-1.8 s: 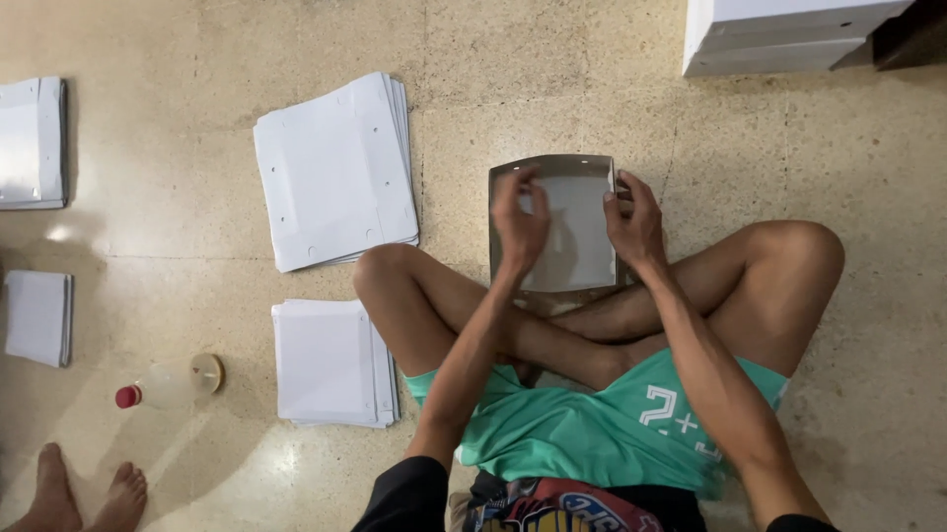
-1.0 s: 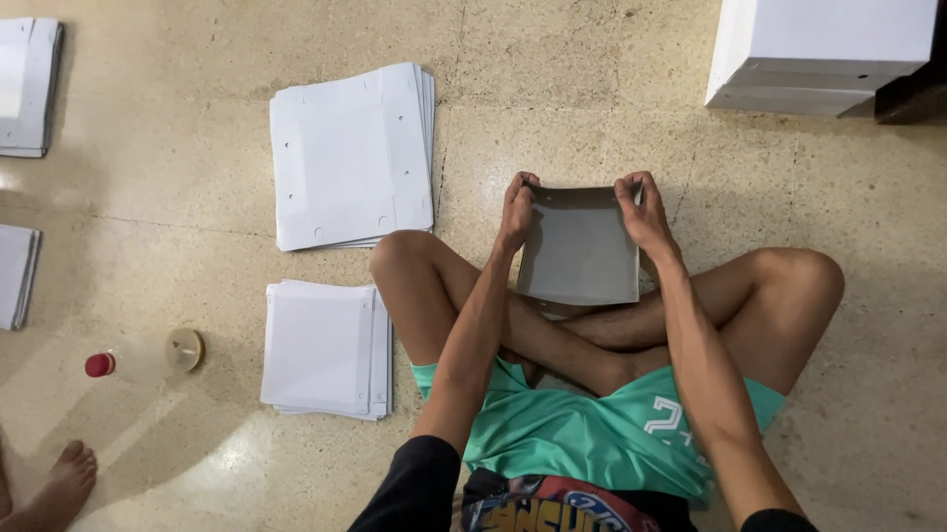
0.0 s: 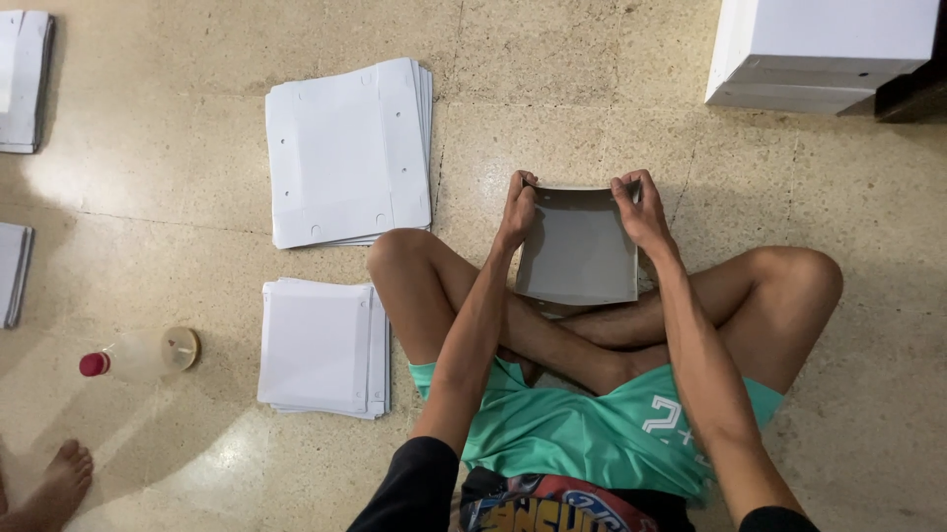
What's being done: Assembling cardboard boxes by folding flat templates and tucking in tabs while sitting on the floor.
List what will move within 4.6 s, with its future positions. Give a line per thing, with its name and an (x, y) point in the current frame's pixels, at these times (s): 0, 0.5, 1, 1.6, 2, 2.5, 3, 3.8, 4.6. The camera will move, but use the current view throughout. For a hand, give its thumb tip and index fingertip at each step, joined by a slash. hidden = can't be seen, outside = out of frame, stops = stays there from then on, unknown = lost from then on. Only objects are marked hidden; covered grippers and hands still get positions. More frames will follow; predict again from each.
deep open cardboard box: (579, 245) (576, 245) (581, 210) (589, 171) (587, 168) (588, 167) (578, 163) (585, 173) (590, 174)
left hand: (534, 196)/(537, 184) (533, 193)/(536, 182) (506, 185)/(483, 170) (562, 246)/(522, 191) (533, 231)/(525, 200) (533, 230)/(529, 203) (533, 207)/(505, 187) (524, 213)/(517, 185) (542, 230)/(534, 201)
right hand: (613, 178)/(619, 187) (609, 178)/(617, 186) (664, 173)/(653, 182) (653, 218)/(653, 215) (634, 236)/(642, 220) (631, 231)/(633, 239) (614, 234)/(630, 212) (618, 242)/(660, 205) (631, 231)/(639, 203)

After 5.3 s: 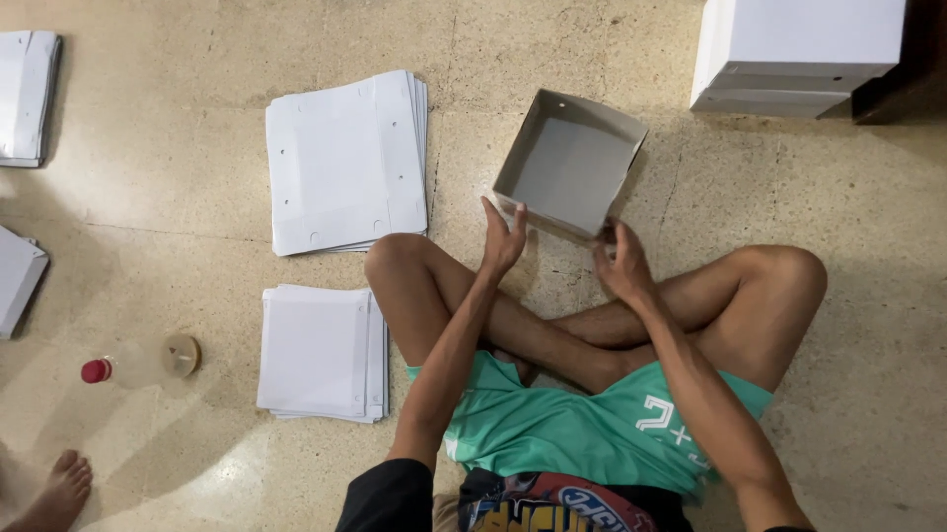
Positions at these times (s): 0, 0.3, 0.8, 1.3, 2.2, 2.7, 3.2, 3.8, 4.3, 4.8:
deep open cardboard box: (570, 164) (554, 153) (581, 168) (578, 172) (580, 173) (578, 175) (579, 173) (565, 189) (571, 193) (571, 193)
left hand: (523, 203)/(484, 196) (513, 207)/(494, 186) (542, 227)/(520, 195) (536, 227)/(522, 200) (542, 212)/(526, 183) (535, 229)/(522, 203) (543, 225)/(520, 203) (524, 233)/(505, 218) (485, 256)/(462, 234) (442, 376)/(439, 366)
right hand: (594, 243)/(606, 218) (587, 253)/(590, 238) (618, 228)/(639, 194) (620, 226)/(628, 199) (611, 222)/(632, 190) (611, 229)/(624, 199) (608, 230)/(633, 200) (598, 231)/(626, 197) (625, 234)/(652, 212) (563, 269)/(572, 240)

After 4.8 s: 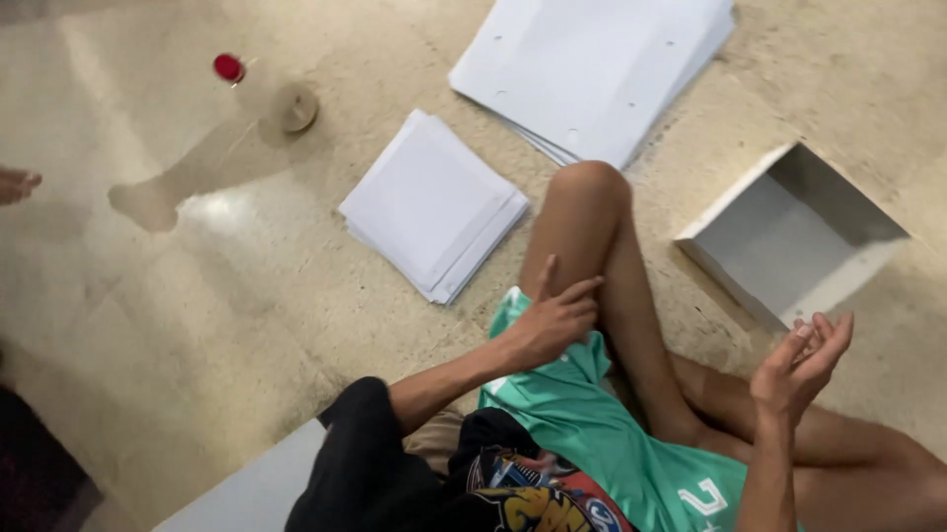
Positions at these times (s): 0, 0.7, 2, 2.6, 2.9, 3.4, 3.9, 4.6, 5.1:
cardboard lid template: (426, 204) (426, 204) (426, 204) (429, 194) (425, 194) (420, 190) stops
left hand: (586, 333)/(588, 321) (550, 269)/(546, 251) (438, 245)/(428, 216) unknown
right hand: (803, 332)/(843, 314) (466, 179)/(474, 163) (475, 183)/(496, 167) (490, 177)/(489, 165) (477, 164)/(466, 156) (467, 185)/(451, 162) (462, 180)/(454, 158) (458, 164)/(460, 175) (458, 178)/(462, 174)

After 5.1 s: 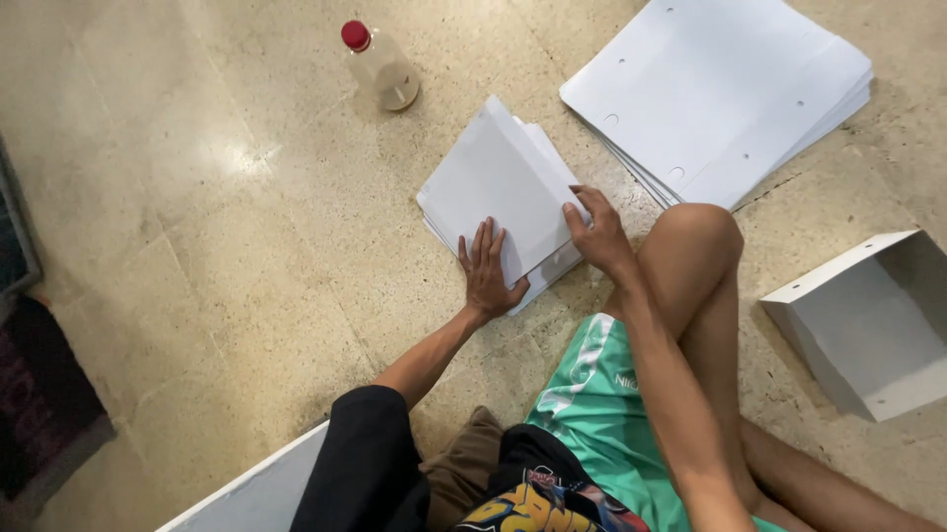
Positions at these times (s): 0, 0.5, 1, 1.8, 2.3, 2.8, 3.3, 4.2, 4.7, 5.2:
deep open cardboard box: (870, 322) (870, 322) (870, 322) (890, 280) (897, 212) (910, 215) (910, 215) (942, 202) outside outside
cardboard lid template: (500, 195) (497, 197) (464, 209) (456, 209) (484, 156) (744, 206) (897, 409) (847, 390) (844, 359) (850, 353)
left hand: (523, 274)/(504, 229) (509, 273)/(513, 236) (497, 270)/(504, 233) (491, 254)/(485, 223) (467, 210)/(464, 174) (649, 250)/(673, 213) (849, 306)/(798, 272) (887, 226)/(816, 192) (897, 214)/(828, 180) (887, 214)/(825, 192)
right hand: (566, 207)/(565, 202) (572, 216)/(574, 214) (695, 288)/(723, 248) (842, 343)/(860, 340) (856, 278)/(876, 274) (903, 381)/(933, 354) outside (920, 430)/(916, 418) (914, 402)/(908, 397) (915, 394)/(914, 392)

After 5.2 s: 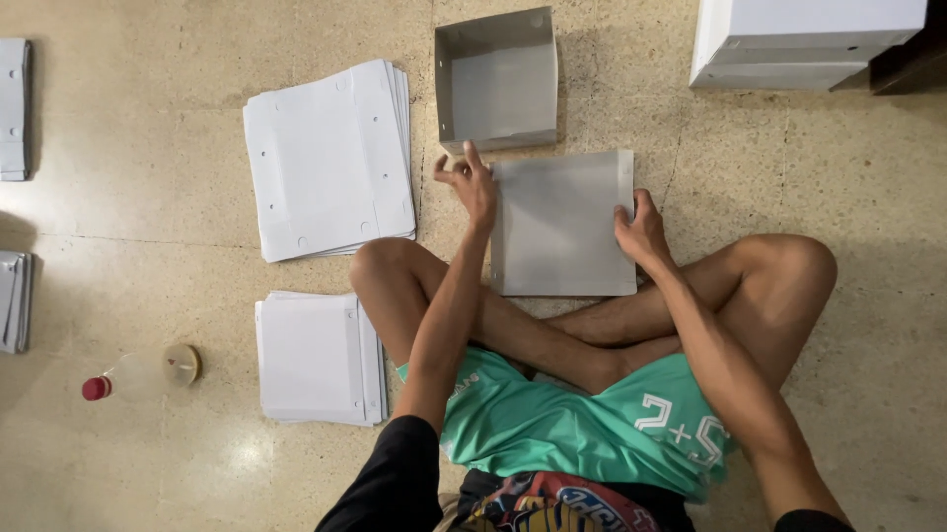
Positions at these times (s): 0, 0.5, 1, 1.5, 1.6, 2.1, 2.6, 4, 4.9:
cardboard lid template: (564, 225) (558, 223) (555, 225) (547, 225) (546, 225) (544, 232) stops
left hand: (469, 145)/(445, 158) (609, 173)/(622, 139) (615, 150)/(615, 152) (609, 167)/(603, 154) (607, 170)/(604, 161) (600, 186)/(603, 180) (601, 192)/(603, 186) stops
right hand: (620, 208)/(625, 203) (627, 206)/(629, 211) (628, 206)/(628, 209) (622, 193)/(620, 194) (621, 192)/(617, 191) (616, 184)/(614, 181) (613, 182)/(608, 186) (609, 189)/(606, 182) (603, 193)/(602, 182)

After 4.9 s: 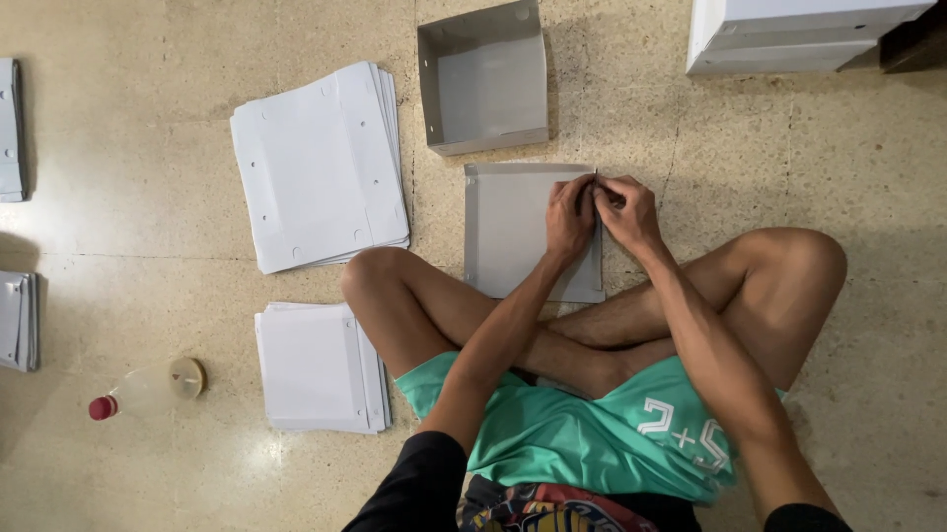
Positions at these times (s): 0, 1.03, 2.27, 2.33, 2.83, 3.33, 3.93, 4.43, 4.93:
cardboard lid template: (533, 232) (540, 219) (532, 219) (532, 218) (533, 218) (530, 216) (530, 210) (527, 209) (522, 210)
left hand: (590, 189)/(597, 181) (582, 203)/(574, 186) (599, 283)/(598, 269) (602, 285)/(599, 271) (599, 283)/(592, 272) (590, 277)/(586, 270) (592, 259)/(586, 258) (577, 263)/(581, 255) (576, 259)/(578, 253)
right hand: (597, 187)/(595, 176) (586, 161)/(600, 167) (604, 254)/(613, 277) (602, 255)/(612, 277) (595, 259)/(609, 275) (590, 258)/(593, 270) (593, 254)/(589, 263) (587, 252)/(588, 262) (586, 248)/(586, 261)

